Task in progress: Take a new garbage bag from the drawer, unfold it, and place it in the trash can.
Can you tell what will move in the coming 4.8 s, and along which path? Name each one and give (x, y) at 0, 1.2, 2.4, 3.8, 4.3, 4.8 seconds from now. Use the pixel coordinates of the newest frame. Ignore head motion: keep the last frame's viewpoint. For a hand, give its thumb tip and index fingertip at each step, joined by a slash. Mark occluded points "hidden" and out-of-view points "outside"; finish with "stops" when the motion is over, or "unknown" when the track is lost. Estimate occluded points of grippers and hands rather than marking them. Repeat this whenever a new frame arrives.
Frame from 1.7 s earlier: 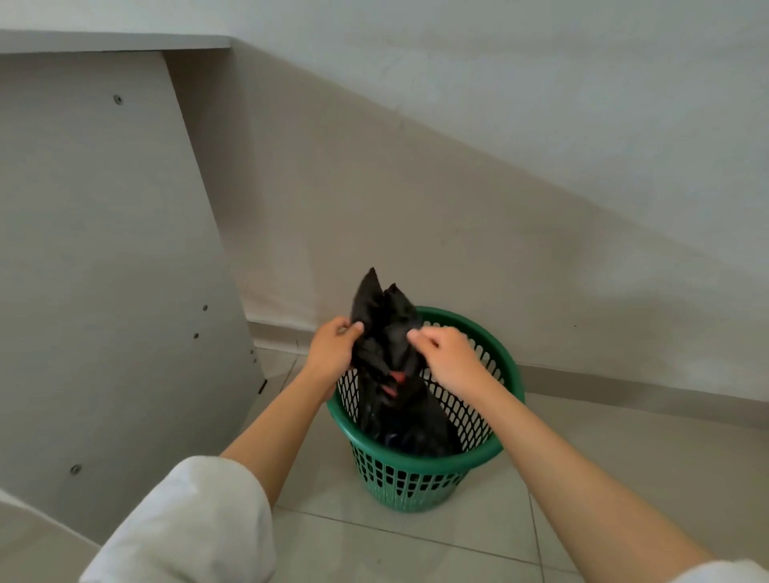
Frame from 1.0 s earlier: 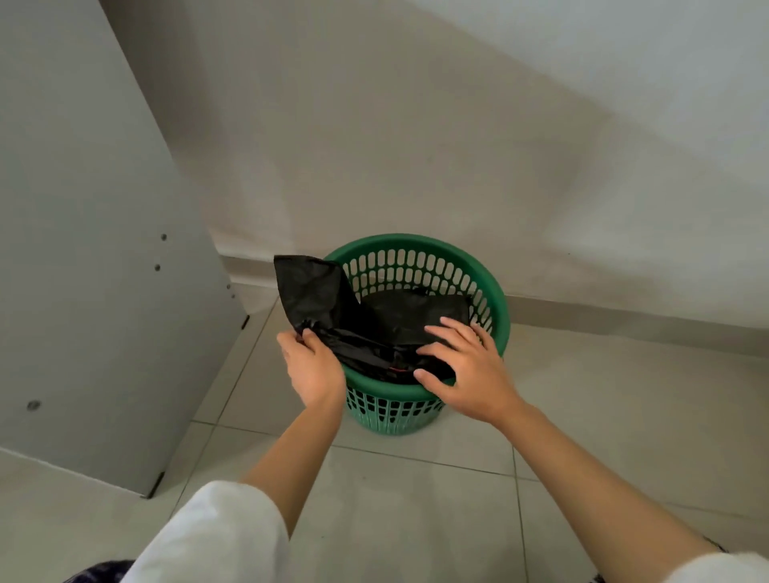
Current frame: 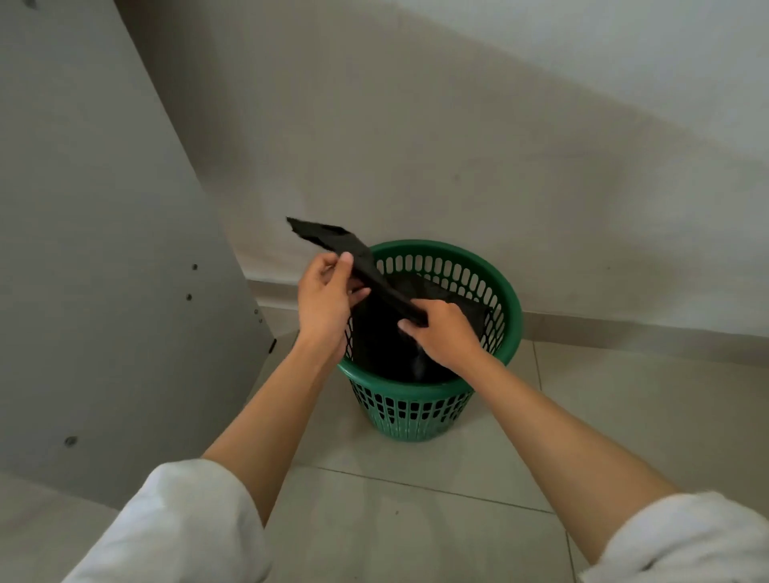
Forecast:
black garbage bag: (387, 313) (393, 350) (393, 344) (421, 353) (433, 369) (432, 389)
green plastic mesh trash can: (421, 361) (421, 361) (421, 361) (427, 413) (435, 396) (431, 385)
left hand: (345, 256)/(351, 267) (347, 355)/(358, 350) (307, 361)/(310, 365) (311, 336)/(298, 318) (316, 342)/(308, 320) (325, 338)/(323, 317)
right hand: (399, 320)/(398, 306) (391, 395)/(401, 370) (491, 331)/(476, 335) (549, 357)/(543, 386) (448, 334)/(448, 295) (484, 299)/(489, 275)

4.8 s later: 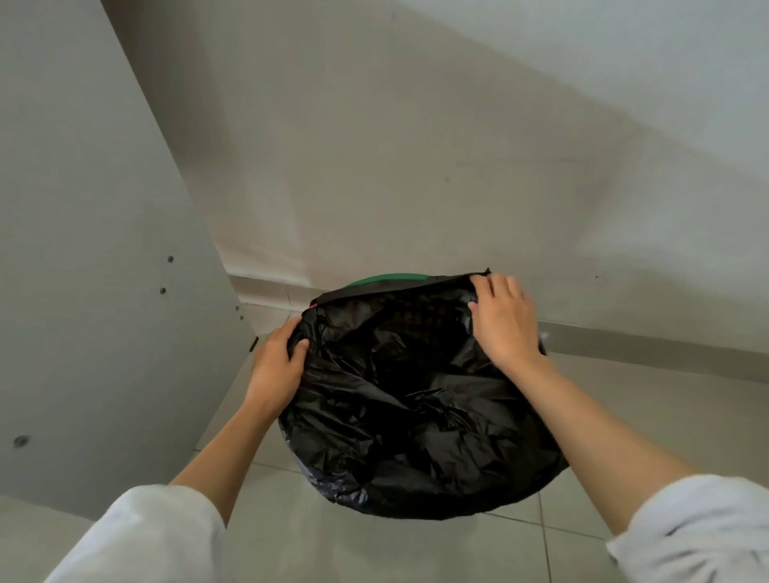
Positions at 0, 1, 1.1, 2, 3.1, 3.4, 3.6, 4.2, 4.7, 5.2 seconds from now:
black garbage bag: (415, 394) (428, 407) (428, 399) (410, 343) (401, 349) (406, 351) (403, 348) (420, 336) (434, 361) (489, 391)
green plastic mesh trash can: (411, 391) (424, 413) (426, 406) (409, 396) (400, 387) (400, 387) (401, 385) (413, 378) (434, 377) (486, 403)
left hand: (305, 338)/(304, 316) (304, 339)/(299, 318) (300, 340)/(296, 319) (303, 354)/(283, 341) (305, 368)/(316, 378) (282, 341)/(274, 348) (352, 344)/(301, 347) (381, 363)/(358, 365) (338, 376)/(330, 373) (388, 390)/(361, 348)
right hand: (471, 303)/(477, 279) (449, 293)/(458, 305) (463, 307)/(463, 317) (527, 344)/(528, 371) (498, 344)/(510, 337) (513, 341)/(528, 333) (437, 356)/(440, 347) (417, 399)/(433, 384) (425, 404)/(423, 381) (418, 402)/(426, 399)

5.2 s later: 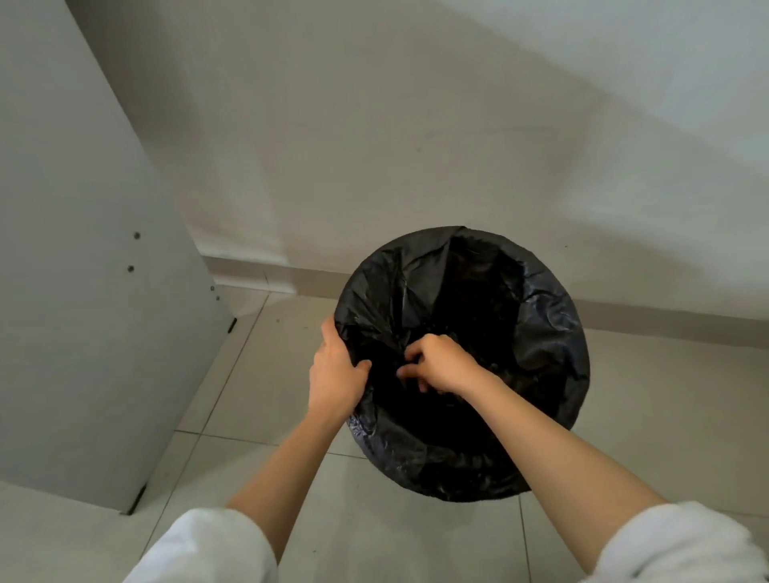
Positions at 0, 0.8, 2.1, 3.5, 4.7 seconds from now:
black garbage bag: (463, 355) (457, 369) (457, 354) (422, 376) (398, 296)
green plastic mesh trash can: (460, 367) (457, 375) (455, 363) (423, 382) (388, 359)
left hand: (365, 358)/(338, 319) (347, 359)/(331, 312) (363, 323)/(343, 333) (327, 294)/(319, 295) (357, 346)/(349, 343)
right hand: (395, 369)/(404, 367) (480, 385)/(476, 366) (427, 411)/(427, 388) (445, 371)/(449, 359) (419, 353)/(429, 356)

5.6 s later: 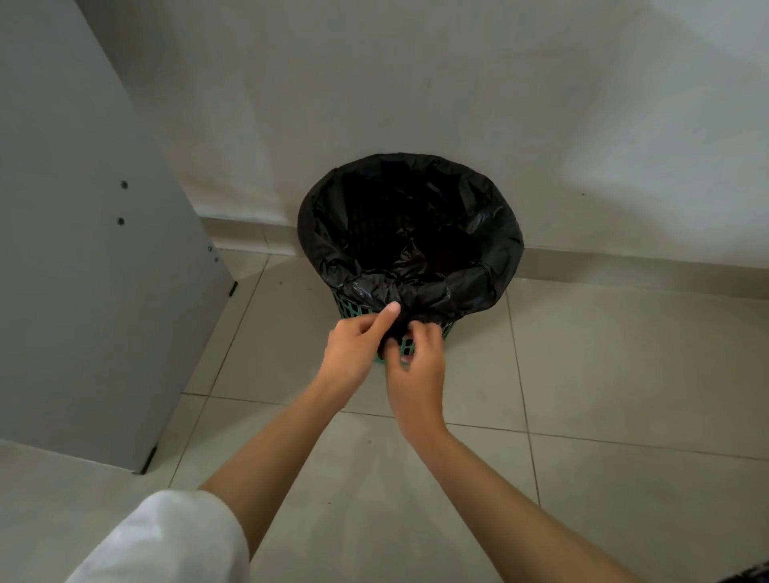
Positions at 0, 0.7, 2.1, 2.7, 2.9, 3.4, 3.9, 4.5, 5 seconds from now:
black garbage bag: (408, 240) (408, 244) (405, 243) (407, 242) (407, 240) (411, 238) (415, 230) (410, 228) (403, 225)
left hand: (399, 302)/(400, 335) (393, 312)/(396, 320) (388, 324)/(362, 314) (394, 324)/(391, 312) (410, 317)/(400, 311) (412, 314)/(418, 314) (402, 278)/(395, 268) (416, 296)/(412, 285) (417, 295)/(414, 287)
right hand: (389, 336)/(394, 325) (408, 334)/(395, 326) (405, 324)/(406, 310) (417, 327)/(403, 326) (407, 323)/(400, 324) (424, 307)/(414, 319) (423, 307)/(425, 295) (421, 306)/(423, 311) (434, 301)/(428, 298)

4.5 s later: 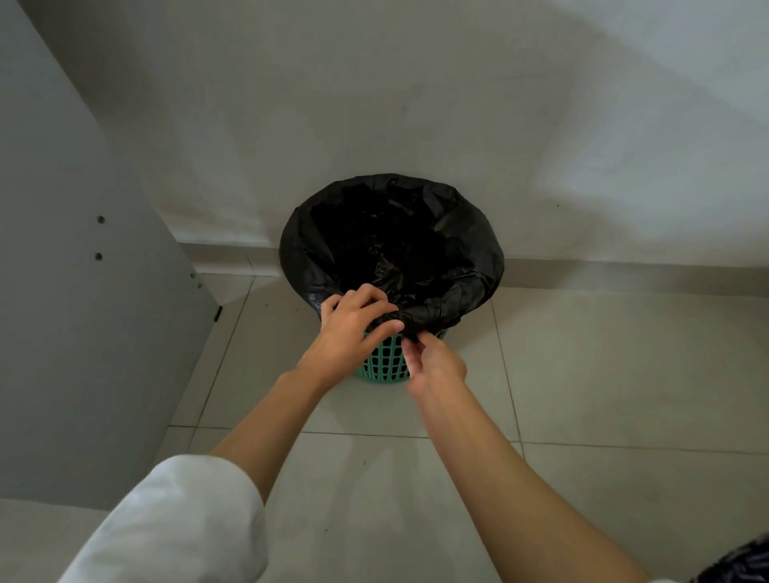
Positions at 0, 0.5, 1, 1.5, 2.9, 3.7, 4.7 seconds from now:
black garbage bag: (392, 250) (385, 248) (381, 245) (378, 243) (352, 259) (346, 253) (347, 255)
green plastic mesh trash can: (387, 333) (387, 333) (387, 333) (387, 333) (360, 333) (353, 336) (353, 336)
left hand: (402, 318)/(398, 306) (402, 318)/(399, 308) (397, 315)/(395, 305) (396, 312)/(394, 301) (404, 331)/(390, 305) (332, 333)/(339, 333) (342, 331)/(338, 334)
right hand: (407, 327)/(410, 331) (420, 321)/(414, 317) (399, 296)/(406, 309) (401, 298)/(403, 308) (433, 288)/(468, 262) (362, 325)/(358, 305) (361, 319)/(350, 300)

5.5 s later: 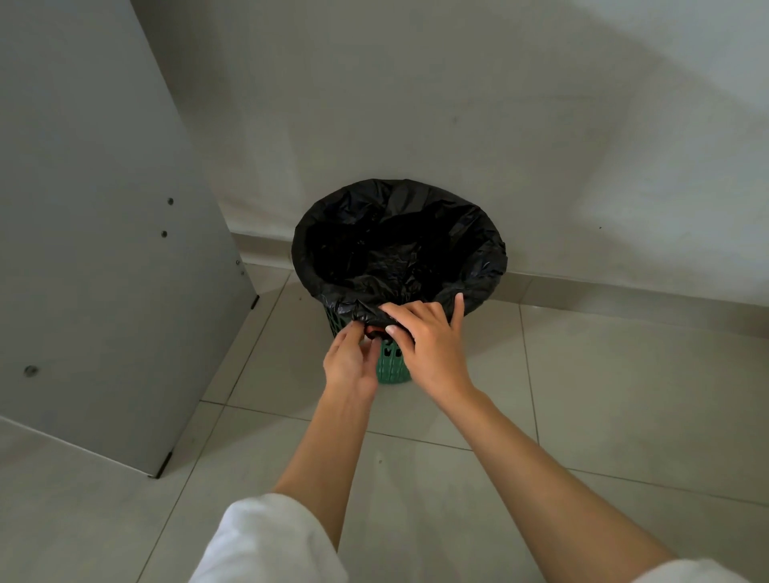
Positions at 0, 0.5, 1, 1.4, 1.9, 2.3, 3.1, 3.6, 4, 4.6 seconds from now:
left hand: (365, 323)/(368, 321) (379, 327)/(366, 319) (364, 328)/(366, 319) (365, 323)/(367, 318) (367, 319)/(375, 319) (370, 318)/(369, 316) (360, 278)/(376, 293) (367, 282)/(371, 299) (360, 284)/(368, 299) (353, 307)/(359, 318)
right hand: (390, 323)/(385, 305) (389, 317)/(382, 298) (386, 315)/(380, 296) (385, 314)/(379, 293) (384, 312)/(378, 291) (382, 312)/(378, 293) (380, 312)/(374, 290) (411, 337)/(392, 302) (401, 329)/(395, 299) (376, 339)/(377, 305)

